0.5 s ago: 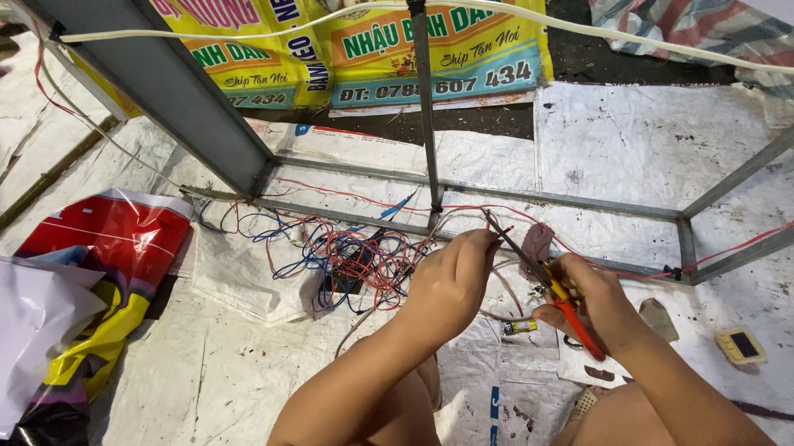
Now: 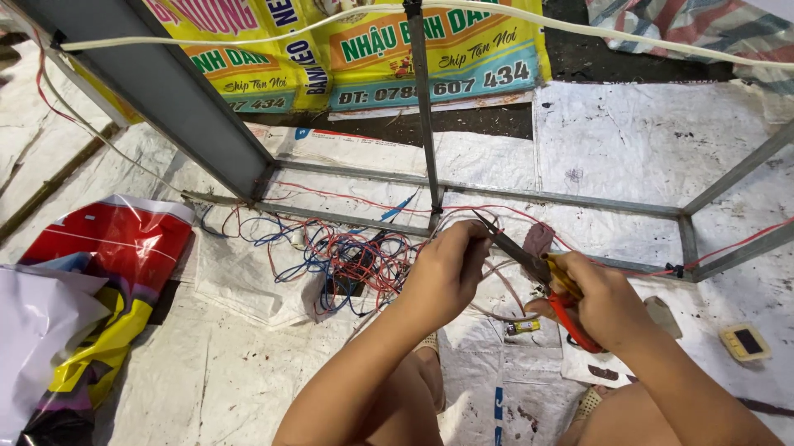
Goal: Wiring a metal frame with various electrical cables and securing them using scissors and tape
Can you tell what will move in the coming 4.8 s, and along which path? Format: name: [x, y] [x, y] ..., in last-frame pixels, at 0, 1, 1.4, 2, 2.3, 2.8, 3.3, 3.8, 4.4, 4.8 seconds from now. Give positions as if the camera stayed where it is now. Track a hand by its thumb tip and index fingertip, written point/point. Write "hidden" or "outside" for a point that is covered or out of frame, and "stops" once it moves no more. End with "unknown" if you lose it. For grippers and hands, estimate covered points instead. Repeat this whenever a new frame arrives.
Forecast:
scissors with red and yellow handles: [548, 278] [554, 278] [550, 285] [560, 296] stops
red-tipped electrical cable: [486, 240] [482, 257] [483, 268] [497, 267] [495, 266] [493, 270] [493, 271] [494, 267] [495, 273] [497, 274]
left hand: [487, 245]/[484, 236] [487, 260]/[485, 271] [483, 279]/[484, 284] [495, 271]/[492, 283] [496, 266]/[491, 277] [495, 278]/[495, 275] [495, 277]/[495, 272] [496, 273]/[500, 270] [495, 279]/[496, 277] [497, 281]/[497, 280]
right hand: [536, 304]/[555, 272] [545, 317]/[565, 260] [543, 330]/[564, 272] [585, 328]/[556, 297] [562, 330]/[561, 283] [555, 339]/[577, 266] [556, 339]/[574, 266] [558, 343]/[573, 271] stops

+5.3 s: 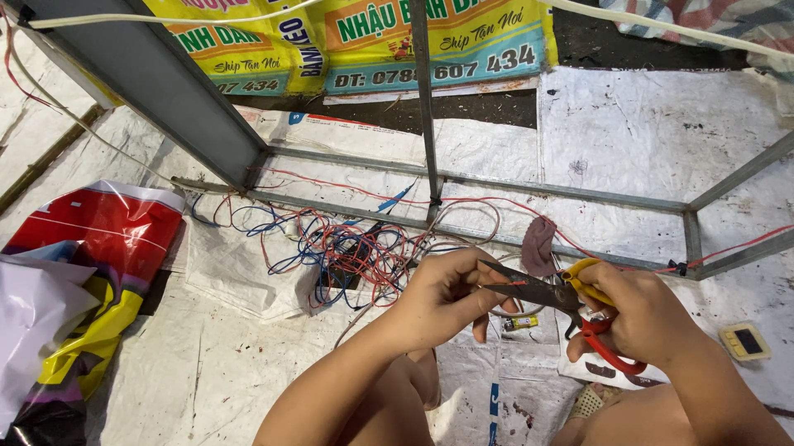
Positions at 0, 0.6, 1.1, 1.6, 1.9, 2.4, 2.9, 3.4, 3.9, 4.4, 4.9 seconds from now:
scissors with red and yellow handles: [564, 297] [564, 305] [557, 317] [558, 294] [554, 302] [557, 305] [551, 298] [548, 288] [562, 293] [572, 300] [568, 298]
red-tipped electrical cable: [504, 286] [502, 298] [495, 321] [485, 275] [500, 266] [501, 269] [495, 261] [493, 265] [507, 295] [506, 305] [505, 297]
left hand: [501, 294]/[502, 292] [500, 301]/[503, 302] [494, 325]/[485, 327] [481, 282]/[480, 260] [486, 288]/[497, 272] [495, 283]/[493, 272] [490, 270]/[488, 258] [499, 269]/[496, 271] [508, 299]/[513, 297] [518, 302]/[513, 309] [511, 293]/[509, 305]
right hand: [578, 343]/[583, 279] [558, 357]/[585, 277] [547, 365]/[577, 289] [556, 339]/[557, 290] [557, 276]/[566, 314] [558, 291]/[562, 314] [547, 307]/[551, 306] [527, 340]/[560, 269] [569, 296]/[582, 268] [565, 327]/[587, 273] [584, 292]/[581, 273]

